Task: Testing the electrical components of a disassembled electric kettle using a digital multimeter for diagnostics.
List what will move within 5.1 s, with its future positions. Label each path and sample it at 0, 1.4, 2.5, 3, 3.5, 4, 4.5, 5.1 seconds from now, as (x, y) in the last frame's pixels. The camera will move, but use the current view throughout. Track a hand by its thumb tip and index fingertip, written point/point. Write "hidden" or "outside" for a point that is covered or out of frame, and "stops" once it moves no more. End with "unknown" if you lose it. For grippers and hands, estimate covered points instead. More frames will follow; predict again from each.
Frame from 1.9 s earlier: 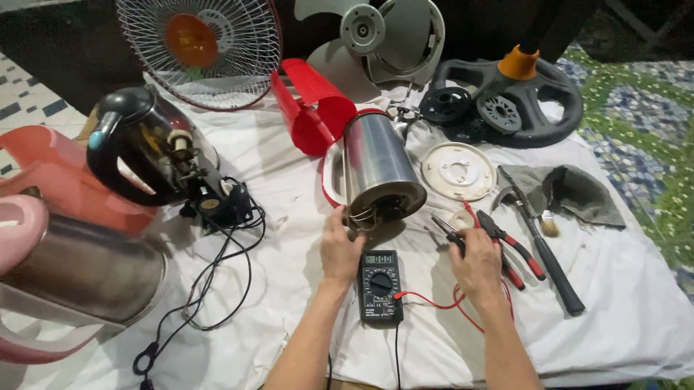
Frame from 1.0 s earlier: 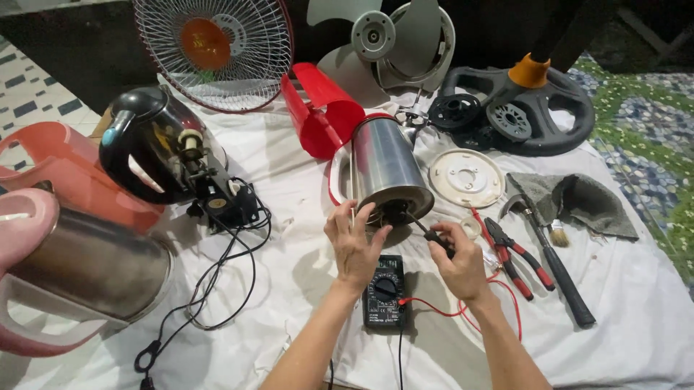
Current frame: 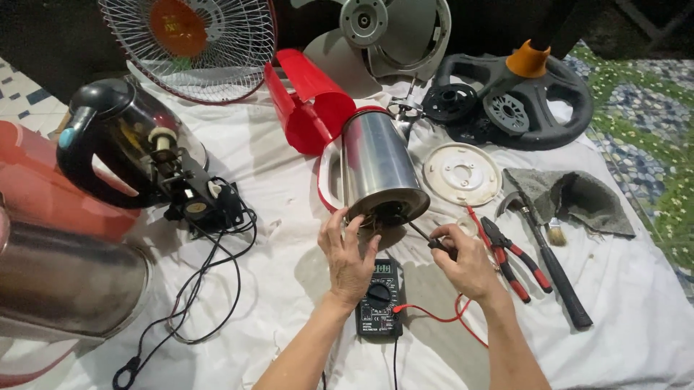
black-handled screwdriver: (432, 241) (500, 237) stops
slim silver screwdriver: hidden (459, 237) (428, 249) (428, 248) (427, 249) (428, 249) (419, 252) (419, 251)
left hand: (378, 234)/(362, 219) (369, 230)/(347, 213) (363, 229)/(344, 200) (365, 230)/(345, 201) (366, 230)/(345, 202) (366, 230)/(345, 201) (364, 230)/(345, 201) (358, 232)/(350, 202)
right hand: (436, 253)/(432, 239) (467, 253)/(470, 243) (438, 262)/(430, 257) (435, 262)/(427, 254) (435, 261)/(428, 252) (433, 262)/(426, 252) (421, 260)/(412, 260) (422, 256)/(408, 257)

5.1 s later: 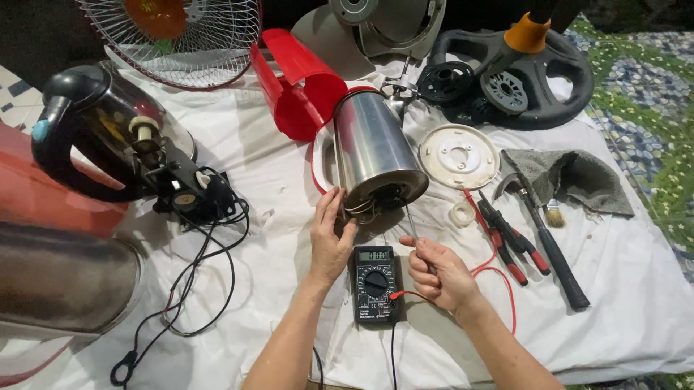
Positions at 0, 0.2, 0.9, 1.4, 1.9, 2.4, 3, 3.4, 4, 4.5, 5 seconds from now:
left hand: (353, 220)/(344, 189) (349, 222)/(343, 187) (354, 214)/(346, 174) (349, 212)/(348, 175) (348, 214)/(349, 175) (350, 213)/(348, 175) (349, 212)/(349, 174) (349, 212)/(349, 174) (349, 213)/(348, 174) stops
right hand: (418, 242)/(404, 243) (418, 241)/(403, 241) (417, 243)/(402, 241) (417, 241)/(401, 239) (423, 240)/(420, 237) (427, 242)/(415, 244) (417, 237)/(411, 241) (422, 237)/(426, 231) (421, 235)/(418, 229) (422, 234)/(410, 233) (423, 245)/(420, 240)

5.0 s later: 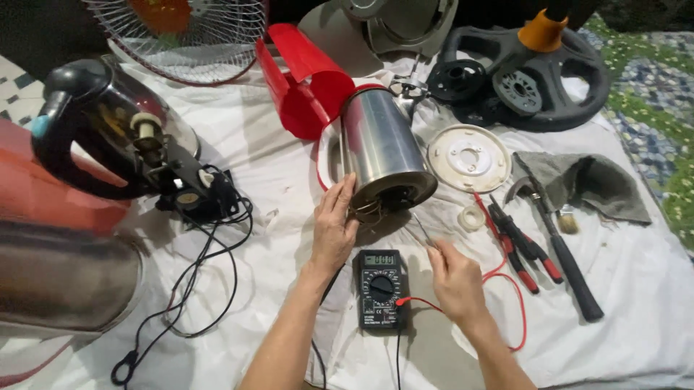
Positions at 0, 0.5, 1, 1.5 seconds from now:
slim silver screwdriver: (427, 237) (400, 235) stops
right hand: (432, 251)/(429, 245) (404, 247)/(406, 235) (402, 249)/(405, 236) (402, 246)/(388, 249)

